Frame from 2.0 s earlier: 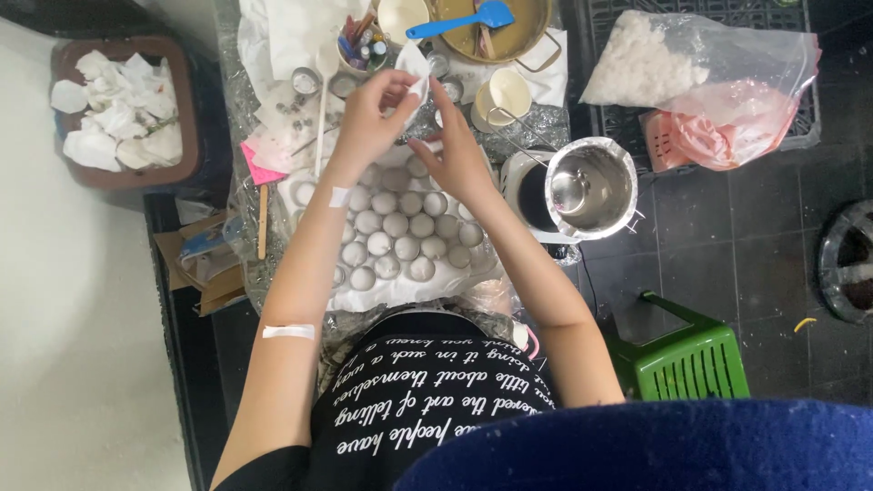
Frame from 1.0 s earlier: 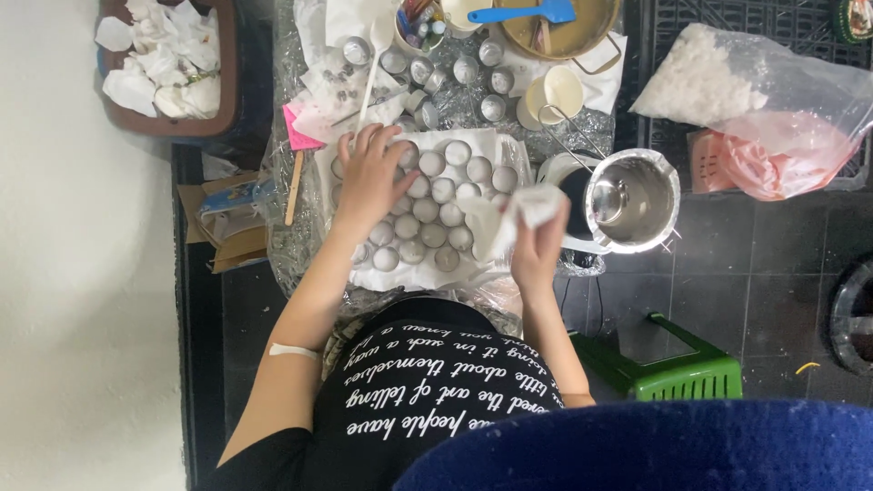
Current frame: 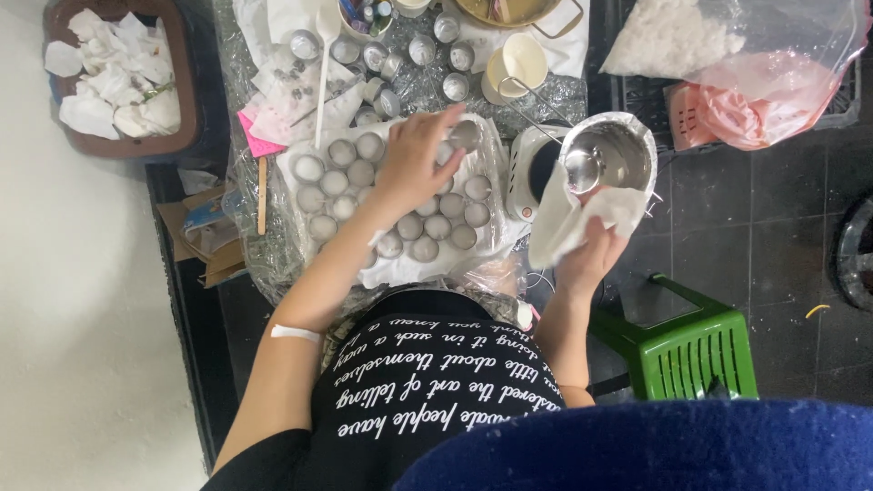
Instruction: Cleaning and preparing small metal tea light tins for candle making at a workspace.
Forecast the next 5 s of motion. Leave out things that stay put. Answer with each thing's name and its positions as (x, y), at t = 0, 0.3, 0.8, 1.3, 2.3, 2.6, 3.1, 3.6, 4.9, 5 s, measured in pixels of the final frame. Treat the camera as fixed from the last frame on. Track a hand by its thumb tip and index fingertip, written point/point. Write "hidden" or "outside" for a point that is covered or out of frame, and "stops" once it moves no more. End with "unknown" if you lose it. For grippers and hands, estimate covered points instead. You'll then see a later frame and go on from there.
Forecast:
white paper tissue: (580, 218) (570, 222) (541, 203) (507, 208) (651, 191) (638, 184) hidden hidden (487, 245) (488, 246)
metal tea light tin: (465, 135) (448, 169) (456, 193) (459, 205) (457, 192) (410, 169) (350, 141) (368, 195) (420, 216) (420, 217)
left hand: (465, 157)/(465, 117) (427, 167)/(451, 152) (436, 188)/(471, 177) (437, 200)/(478, 190) (440, 201)/(476, 186) (405, 173)/(427, 159) (357, 152)/(359, 126) (391, 206)/(389, 179) (428, 238)/(430, 214) (429, 239)/(431, 215)
right hand: (598, 218)/(607, 197) (588, 213)/(615, 196) (542, 219)/(552, 182) (475, 221)/(486, 203) (626, 168)/(642, 182) (620, 165)/(629, 169) (454, 118)/(453, 87) (423, 62)/(431, 57) (455, 231)/(448, 224) (456, 231)/(449, 224)

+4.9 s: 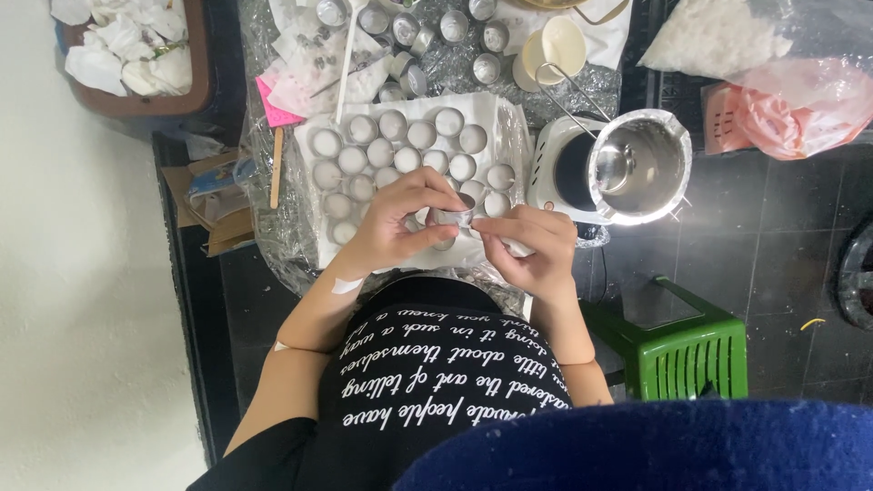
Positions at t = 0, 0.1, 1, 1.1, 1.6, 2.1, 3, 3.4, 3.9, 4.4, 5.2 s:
white paper tissue: (518, 247) (518, 247) (520, 255) (520, 255) (519, 255) (523, 253) (647, 254) (646, 249) (651, 262) (567, 251) (521, 155)
metal tea light tin: (454, 213) (454, 213) (459, 221) (460, 221) (458, 227) (464, 232) hidden hidden hidden hidden (447, 144)
thin pink-handled metal tool: (477, 226) (477, 227) (478, 234) (478, 234) (477, 231) (486, 225) (635, 220) (624, 213) (632, 226) (552, 157) (419, 42)
left hand: (456, 234)/(461, 210) (457, 235)/(462, 211) (458, 243)/(465, 218) (458, 242)/(465, 219) (458, 246)/(466, 223) (462, 247)/(469, 229) (559, 110)/(568, 66) (560, 112)/(570, 71) (561, 114)/(572, 71) (498, 112)/(506, 77) (441, 173)/(444, 164)
right hand: (485, 229)/(480, 222) (486, 229)/(481, 222) (491, 237)/(482, 228) (490, 237)/(481, 228) (487, 236)/(485, 228) (497, 229)/(495, 224) (636, 231)/(645, 228) (634, 225)/(636, 223) (637, 237)/(640, 235) (550, 241)/(552, 219) (500, 167)/(531, 137)

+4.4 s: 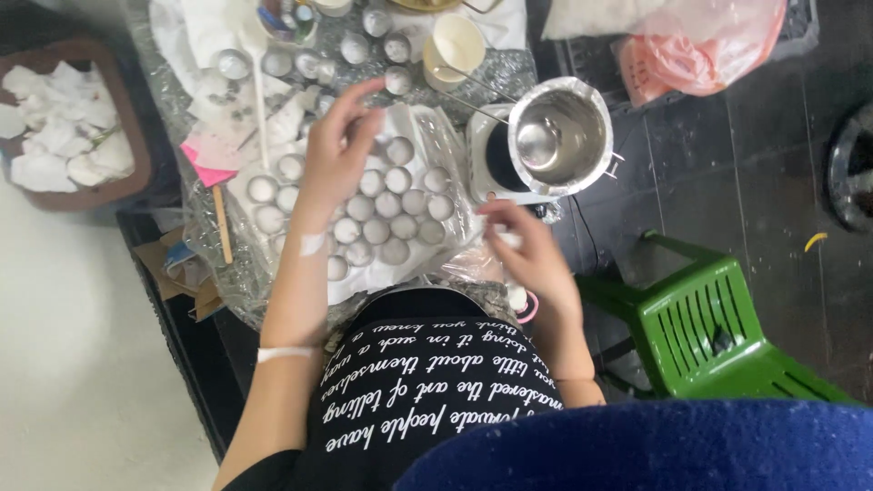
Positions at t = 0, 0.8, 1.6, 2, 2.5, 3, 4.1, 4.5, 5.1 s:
white paper tissue: (505, 236) (428, 158) (413, 212) (410, 205) (415, 210) (398, 222) (500, 221) (468, 224) (470, 223)
metal tea light tin: hidden (347, 170) (402, 225) (408, 227) (414, 235) (416, 233) (407, 132) (411, 144) (411, 144)
thin pink-handled metal tool: (471, 146) (312, 73) stops
left hand: (391, 123)/(389, 87) (350, 200)/(350, 191) (409, 232)/(412, 236) (410, 242)/(402, 223) (413, 253)/(408, 240) (409, 250)/(409, 228) (413, 196)/(420, 171) (411, 180)/(427, 161) (427, 179)/(426, 159)
right hand: (486, 231)/(481, 209) (412, 174)/(431, 138) (426, 219)/(419, 202) (418, 220)/(403, 196) (433, 223)/(412, 201) (409, 241)/(405, 203) (522, 213)/(510, 205) (486, 213)/(476, 200) (484, 212)/(474, 199)

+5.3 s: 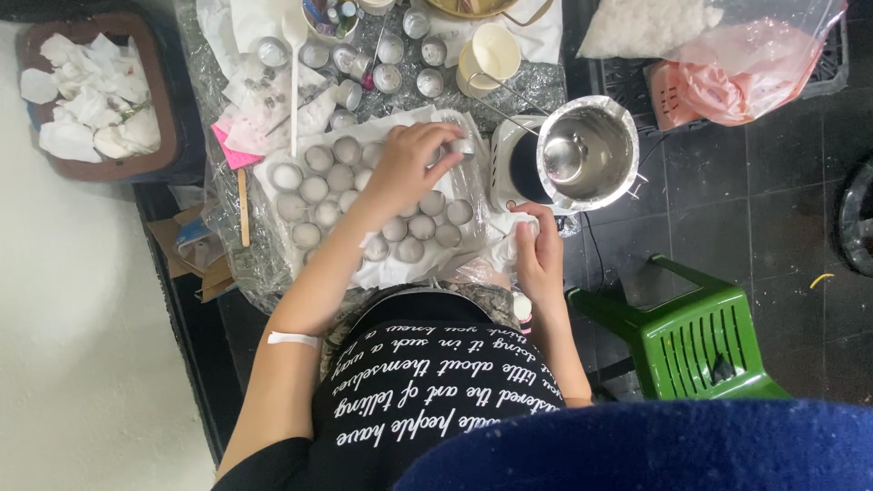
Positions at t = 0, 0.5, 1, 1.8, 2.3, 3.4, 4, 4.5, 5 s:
white paper tissue: (513, 232) (485, 185) (442, 210) (441, 206) (474, 225) (538, 215) (532, 213) (516, 207) (461, 236)
metal tea light tin: (457, 147) (468, 203) (440, 227) (442, 219) (438, 216) (465, 184) (458, 184) stops
left hand: (462, 158)/(454, 143) (453, 201)/(454, 209) (452, 234)/(451, 209) (447, 232)/(439, 225) (444, 231)/(412, 216) (469, 205)/(465, 172) (459, 225)/(451, 219) (433, 201)/(445, 201) (454, 236)/(462, 216)
right hand: (522, 224)/(516, 212) (484, 220)/(511, 172) (460, 230)/(453, 209) (461, 233)/(452, 205) (484, 219)/(484, 200) (537, 226)/(580, 196) (525, 218)/(555, 212) (513, 218)/(535, 199) (457, 235)/(455, 221)

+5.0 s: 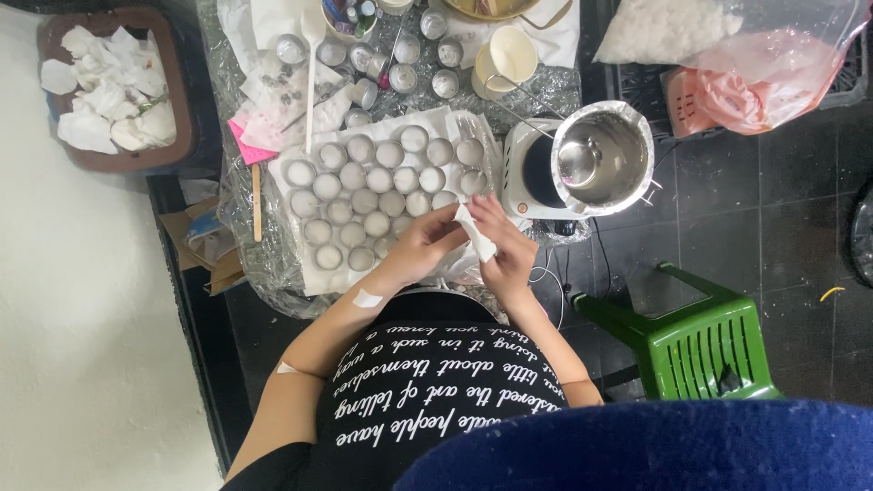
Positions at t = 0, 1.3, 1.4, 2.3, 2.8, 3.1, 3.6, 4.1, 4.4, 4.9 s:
white paper tissue: (476, 233) (476, 223) (482, 219) (493, 233) (491, 242) (502, 243) (517, 234) (532, 225) (521, 217) (511, 219)
metal tea light tin: hidden hidden hidden (474, 227) (476, 232) (476, 230) (461, 196) (480, 219) stops
left hand: (468, 233)/(476, 214) (465, 250)/(473, 234) (469, 253)/(475, 237) (457, 245)/(456, 237) (467, 251)/(465, 240) (466, 248)/(463, 240) (459, 222)/(464, 209) (467, 254)/(460, 215) (461, 255)/(456, 214) (455, 254)/(456, 205)
right hand: (472, 232)/(470, 218) (483, 226)/(492, 199) (487, 222)/(499, 190) (481, 244)/(495, 215) (491, 246)/(500, 238) (494, 239)/(507, 231) (506, 227)/(517, 221) (522, 218)/(531, 213) (512, 217)/(515, 202) (513, 231)/(521, 194)

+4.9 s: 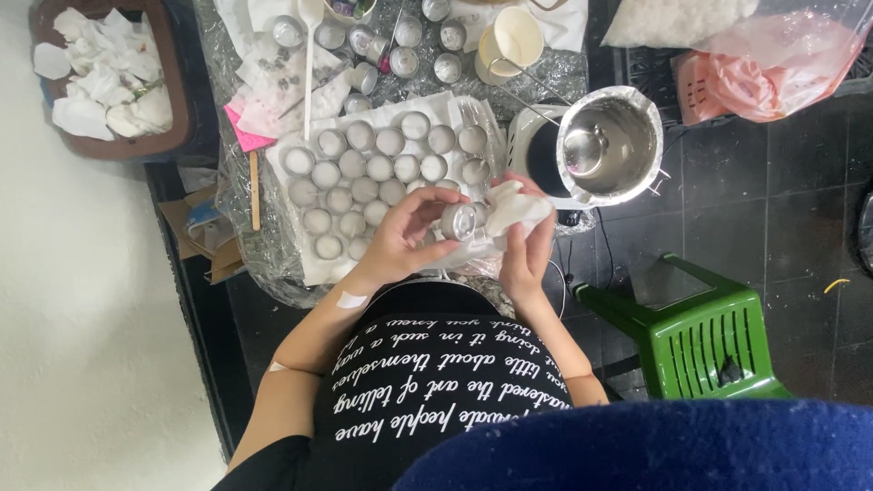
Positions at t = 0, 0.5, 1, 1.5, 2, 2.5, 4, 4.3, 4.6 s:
white paper tissue: (513, 211) (462, 240) (480, 244) (491, 241) (471, 219) (501, 222) (487, 219) (475, 242) (489, 255)
metal tea light tin: (461, 220) (451, 222) (462, 225) (462, 223) (440, 222) (463, 223) stops
metal tea light tin: hidden hidden hidden hidden hidden hidden (462, 215) (462, 212) (462, 235)
left hand: (455, 248)/(456, 197) (451, 243)/(452, 195) (459, 235)/(469, 219) (447, 221)/(468, 221) (456, 237)/(444, 205) (457, 231)/(457, 199) (453, 242)/(457, 199) (462, 241)/(459, 200) (452, 240)/(463, 218)
right hand: (514, 224)/(523, 187) (461, 244)/(448, 224) (456, 235)/(472, 227) (467, 233)/(477, 207) (466, 234)/(485, 202) (490, 228)/(510, 204) (485, 234)/(487, 186) (469, 230)/(471, 211) (472, 254)/(474, 222)

